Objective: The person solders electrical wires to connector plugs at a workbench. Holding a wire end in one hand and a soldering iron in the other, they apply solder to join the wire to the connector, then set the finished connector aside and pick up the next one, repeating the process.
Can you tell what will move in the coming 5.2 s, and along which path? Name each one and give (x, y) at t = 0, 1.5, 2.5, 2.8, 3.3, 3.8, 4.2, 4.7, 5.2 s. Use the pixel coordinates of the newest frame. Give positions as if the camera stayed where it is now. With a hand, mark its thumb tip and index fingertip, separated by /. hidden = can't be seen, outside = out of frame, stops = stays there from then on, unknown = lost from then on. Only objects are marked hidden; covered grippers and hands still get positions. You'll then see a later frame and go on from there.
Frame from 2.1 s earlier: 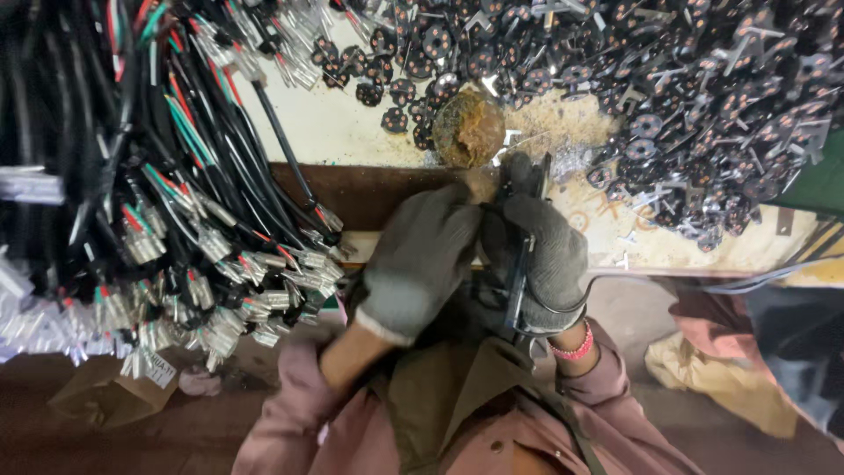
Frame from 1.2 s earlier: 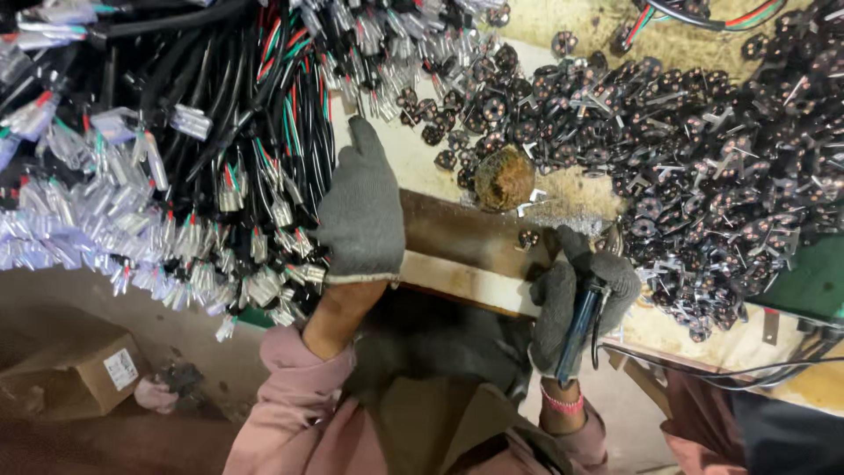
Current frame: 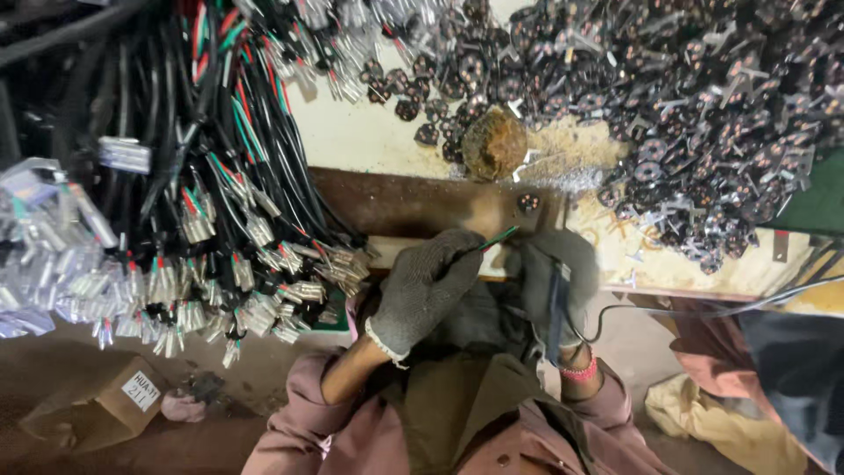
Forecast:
blue-handled soldering iron: (559, 290) (569, 289) (553, 277) (573, 274) (558, 311) (557, 308) (544, 314) (554, 313) (554, 310)
black cable with red and green wires: (485, 244) (496, 273) (455, 234) (485, 220) (495, 231) (495, 230) hidden hidden hidden
round black connector with metal tab: (527, 203) (527, 203) (513, 221) (505, 221) stops
left hand: (474, 261)/(475, 244) (484, 291)/(486, 276) (465, 235)/(455, 232) (485, 236)/(475, 231) (494, 241)/(488, 238) (493, 247)/(487, 238) (500, 248)/(486, 240) (502, 256)/(497, 236) (501, 257)/(497, 233)
right hand: (526, 250)/(540, 242) (504, 284)/(512, 260) (516, 239)/(523, 214) (514, 272)/(541, 266) (531, 293)/(542, 276) (526, 297)/(540, 278) (518, 293)/(529, 279) (526, 295)/(540, 277) (526, 299)/(538, 281)

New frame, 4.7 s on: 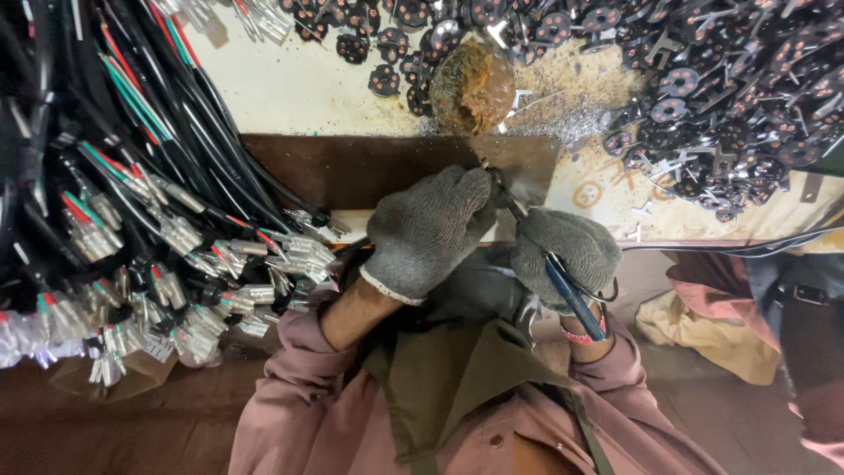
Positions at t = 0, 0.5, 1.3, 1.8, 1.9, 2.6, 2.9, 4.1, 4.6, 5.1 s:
blue-handled soldering iron: (550, 264) (550, 259) (555, 253) (552, 270) (550, 267) (620, 294) (602, 259) (563, 251) (575, 235) (583, 256)
round black connector with metal tab: (493, 175) (493, 175) (493, 175) (493, 175) (493, 175) (480, 192) (484, 192) (494, 196) (500, 202) (505, 206)
left hand: (490, 211)/(484, 188) (490, 210)/(484, 183) (490, 198)/(487, 180) (489, 217)/(482, 190) (490, 215)/(483, 187) (474, 207)/(472, 199) (476, 207)/(477, 192) (469, 239)/(478, 210) (485, 244)/(481, 222) (492, 222)/(490, 212)
right hand: (520, 246)/(534, 226) (519, 248)/(532, 230) (524, 238)/(536, 218) (522, 250)/(529, 229) (528, 242)/(534, 228) (585, 237)/(608, 218) (565, 210)/(595, 193) (507, 227)/(521, 235) (572, 232)/(573, 195) (527, 226)/(570, 226)

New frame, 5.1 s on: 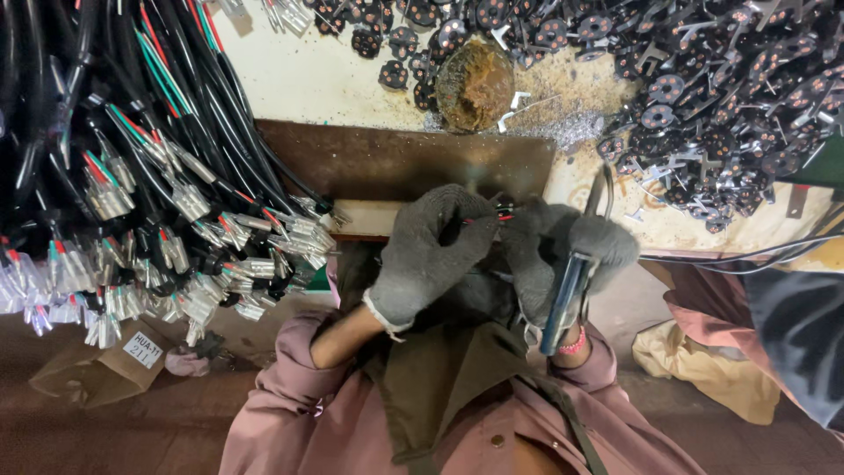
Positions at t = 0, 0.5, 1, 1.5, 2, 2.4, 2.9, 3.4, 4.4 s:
blue-handled soldering iron: (578, 264) (596, 235) (561, 251) (550, 233) (551, 229) (555, 236) (555, 276) (534, 278) (548, 275)
black cable with red and green wires: (485, 219) (441, 87) (466, 202) (491, 201) (488, 187) (486, 185) (489, 186) hidden hidden
round black connector with metal tab: (502, 205) (419, 47) (464, 155) (496, 180) (498, 175) (494, 178) stops
left hand: (490, 223)/(489, 214) (434, 110)/(425, 107) (467, 203)/(460, 196) (478, 203)/(485, 185) (481, 198)/(480, 176) (481, 198)/(480, 176) (479, 196)/(479, 179) (480, 221)/(482, 193) (487, 215)/(487, 191)
right hand: (524, 233)/(565, 234) (544, 190)/(575, 199) (516, 216)/(519, 196) (509, 191)/(533, 178) (495, 195)/(530, 175) (498, 226)/(512, 182) (523, 252)/(533, 232) (502, 259)/(511, 247) (509, 245)/(525, 232)

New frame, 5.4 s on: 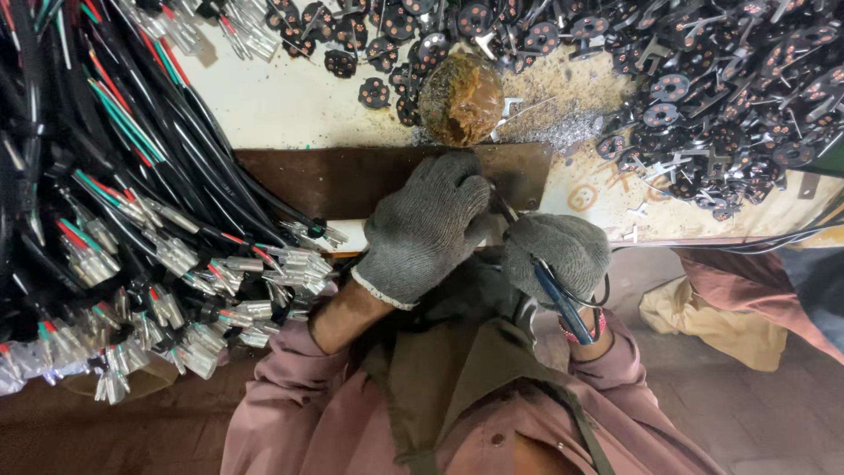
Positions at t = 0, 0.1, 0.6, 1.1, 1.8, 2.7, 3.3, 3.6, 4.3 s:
blue-handled soldering iron: (542, 270) (544, 270) (556, 263) (579, 259) (498, 243) (527, 235) (602, 223) (600, 219) (611, 252)
round black connector with metal tab: (488, 185) (488, 184) (471, 182) (454, 180) (456, 177) hidden hidden hidden hidden
left hand: (486, 228)/(480, 195) (486, 227)/(483, 194) (489, 210)/(486, 183) (449, 202)/(445, 189) (454, 186)/(448, 181) (472, 236)/(470, 203) (770, 243)/outside (262, 194)/(212, 139) (372, 265)/(383, 222)
right hand: (515, 258)/(531, 232) (515, 261)/(530, 233) (529, 256)/(540, 228) (537, 222)/(552, 204) (505, 213)/(486, 186) (504, 208)/(514, 194) (578, 175)/(571, 157) (579, 185)/(563, 162) (573, 228)/(559, 175)

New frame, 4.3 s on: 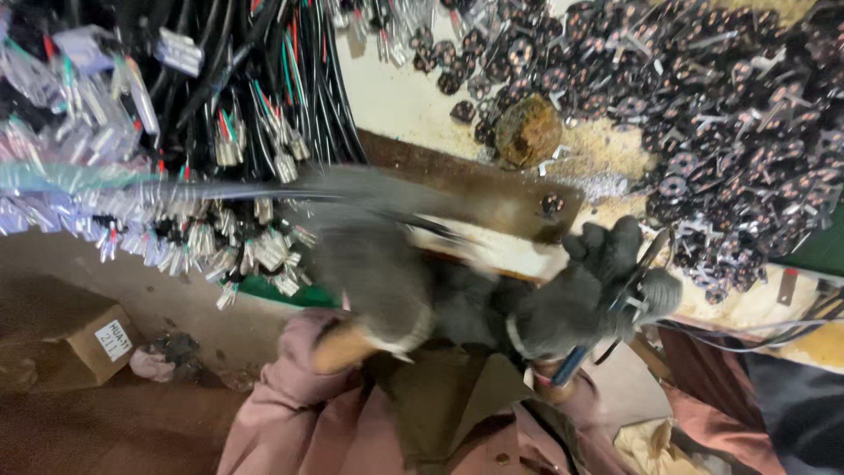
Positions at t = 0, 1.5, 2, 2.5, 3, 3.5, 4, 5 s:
blue-handled soldering iron: (620, 301) (577, 296) (583, 300) (580, 321) (571, 287) (559, 323) (540, 318) (558, 317)
black cable with red and green wires: (303, 193) (510, 245) (510, 264) (470, 252) (485, 224) (508, 225) hidden hidden
round black connector with metal tab: (551, 205) (551, 205) (551, 205) (551, 205) (545, 216) (523, 215) stops
left hand: (445, 225)/(461, 197) (494, 251)/(498, 229) (492, 274)/(498, 255) (502, 237)/(493, 228) (493, 228)/(483, 219) (504, 235)/(496, 230) (507, 243)/(498, 235) (510, 244)/(510, 226)
right hand: (592, 271)/(584, 231) (516, 271)/(532, 257) (522, 274)/(531, 269) (548, 260)/(578, 264) (539, 244)/(545, 217) (521, 293)/(546, 270) (514, 296)/(533, 280) (523, 288)/(538, 276)

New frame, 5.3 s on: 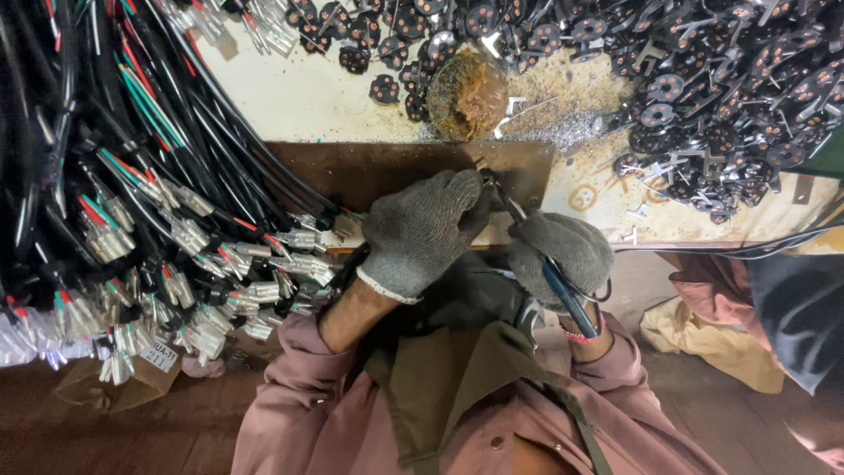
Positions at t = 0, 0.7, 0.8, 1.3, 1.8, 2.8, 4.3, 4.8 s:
blue-handled soldering iron: (547, 267) (543, 263) (544, 267) (543, 272) (606, 259) (578, 242) (574, 230) (569, 227)
round black connector with metal tab: (485, 177) (485, 177) (485, 177) (485, 177) (485, 178) (490, 191) (466, 169) (474, 168)
left hand: (483, 206)/(477, 185) (484, 206)/(476, 191) (485, 213)/(478, 188) (483, 218)/(476, 191) (478, 201)/(476, 191) (483, 213)/(480, 205) (469, 227)/(464, 211) (479, 218)/(476, 208)
right hand: (510, 239)/(522, 226) (507, 241)/(523, 224) (506, 242)/(522, 226) (510, 249)/(524, 236) (595, 215)/(584, 210) (519, 202)/(532, 210) (504, 221)/(524, 197) (515, 208)/(551, 179)

